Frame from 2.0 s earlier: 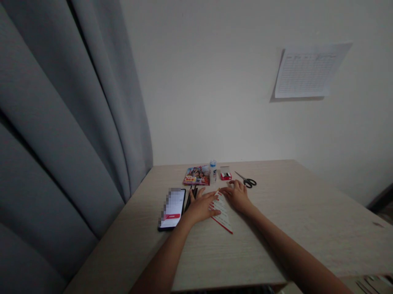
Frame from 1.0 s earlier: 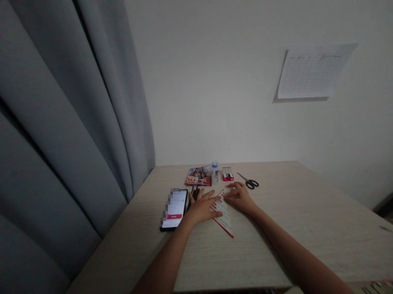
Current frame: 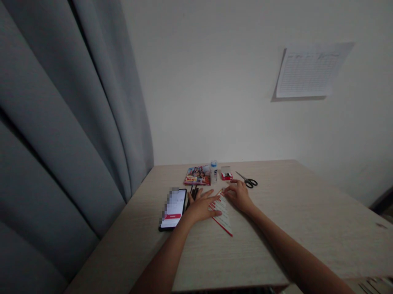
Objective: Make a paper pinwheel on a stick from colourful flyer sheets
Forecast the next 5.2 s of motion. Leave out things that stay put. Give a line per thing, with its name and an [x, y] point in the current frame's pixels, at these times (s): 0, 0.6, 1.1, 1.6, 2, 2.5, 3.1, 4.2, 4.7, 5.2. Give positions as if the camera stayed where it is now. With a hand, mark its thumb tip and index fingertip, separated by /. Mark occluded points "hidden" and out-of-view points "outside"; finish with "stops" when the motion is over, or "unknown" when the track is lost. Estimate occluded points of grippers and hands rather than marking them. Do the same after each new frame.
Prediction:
square flyer sheet, colourful on one side and white with red edges on the other: [222, 210] [221, 210] [221, 209] [221, 209] [219, 203] [220, 204] [220, 203] [219, 200] stops
left hand: [222, 216]/[220, 197] [222, 215]/[220, 197] [222, 215]/[219, 196] [221, 214]/[220, 196] [219, 205]/[219, 195] [218, 205]/[219, 196] [217, 208]/[219, 196] [217, 205]/[217, 195] stops
right hand: [225, 193]/[224, 191] [224, 198]/[224, 197] [226, 204]/[225, 202] [227, 207]/[226, 205] [224, 199]/[223, 198] [224, 203]/[224, 202] [227, 210]/[225, 208] stops

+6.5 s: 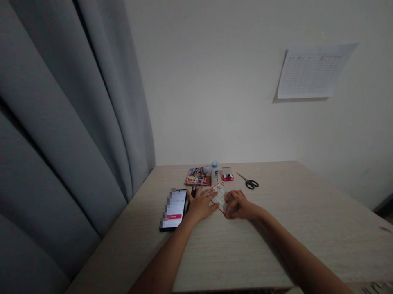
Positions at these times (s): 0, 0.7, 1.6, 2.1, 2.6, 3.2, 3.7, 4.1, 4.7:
left hand: [219, 205]/[218, 193] [219, 205]/[218, 193] [219, 206]/[218, 195] [220, 210]/[219, 196] [221, 210]/[219, 196] [221, 211]/[219, 197] [222, 210]/[220, 197] [215, 212]/[220, 199] [218, 205]/[217, 204]
right hand: [228, 220]/[225, 216] [227, 218]/[227, 213] [228, 201]/[225, 199] [227, 202]/[227, 200] [228, 191]/[226, 190] [229, 191]/[227, 184] [229, 194]/[226, 188] [228, 203]/[222, 202] [222, 211]/[222, 205]

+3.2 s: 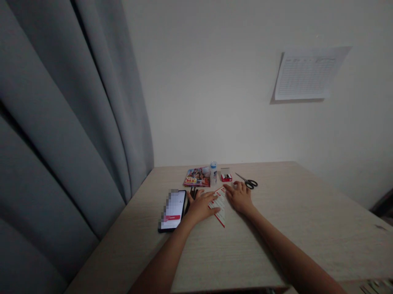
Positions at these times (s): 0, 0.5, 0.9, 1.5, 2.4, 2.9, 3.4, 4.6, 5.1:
left hand: [220, 211]/[218, 198] [221, 210]/[219, 198] [214, 213]/[218, 200] [217, 206]/[215, 204] [214, 205]/[211, 192] [213, 205]/[214, 198] [217, 210]/[219, 200] [219, 215]/[218, 206] [217, 204]/[218, 205]
right hand: [227, 192]/[225, 185] [228, 195]/[225, 188] [226, 203]/[221, 202] [221, 211]/[221, 205] [236, 200]/[223, 191] [235, 202]/[230, 204] [233, 206]/[227, 203] unknown

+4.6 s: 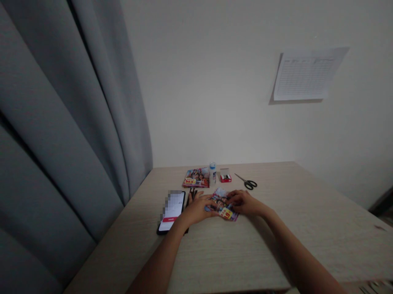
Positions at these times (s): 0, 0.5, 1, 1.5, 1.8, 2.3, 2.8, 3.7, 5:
square flyer sheet, colourful on one side and white with red edges on the other: [223, 206] [223, 202] [223, 200] [222, 199] [221, 199] [220, 198] [220, 199] [220, 198] [220, 202]
left hand: [218, 216]/[218, 207] [216, 206]/[217, 206] [214, 202]/[218, 196] [215, 203]/[217, 198] [214, 201]/[216, 197] [214, 202]/[216, 200] [214, 202]/[216, 199] [213, 202]/[216, 197] [216, 204]/[217, 195]

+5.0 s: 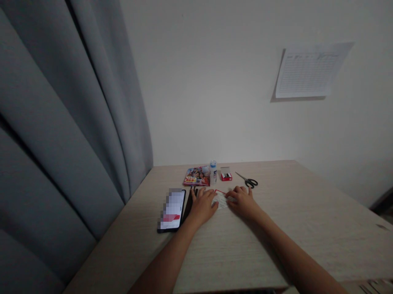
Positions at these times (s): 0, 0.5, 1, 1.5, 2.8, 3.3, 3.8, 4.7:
right hand: [229, 202]/[226, 197] [228, 203]/[227, 198] [225, 205]/[227, 198] [228, 205]/[228, 196] [246, 201]/[235, 191] [246, 197]/[234, 191] [226, 206]/[224, 194] [226, 206]/[222, 193]

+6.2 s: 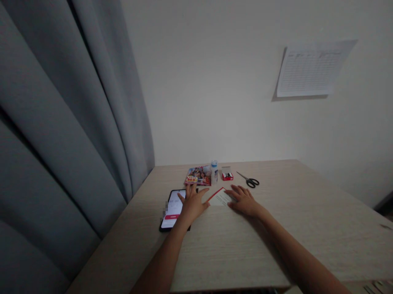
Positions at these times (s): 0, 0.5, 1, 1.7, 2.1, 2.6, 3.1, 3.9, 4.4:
left hand: [209, 204]/[208, 190] [211, 202]/[213, 198] [207, 203]/[212, 197] [204, 205]/[207, 193] [214, 200]/[215, 196] [218, 205]/[215, 201] [213, 207]/[214, 199] [206, 206]/[207, 199] [203, 202]/[206, 195]

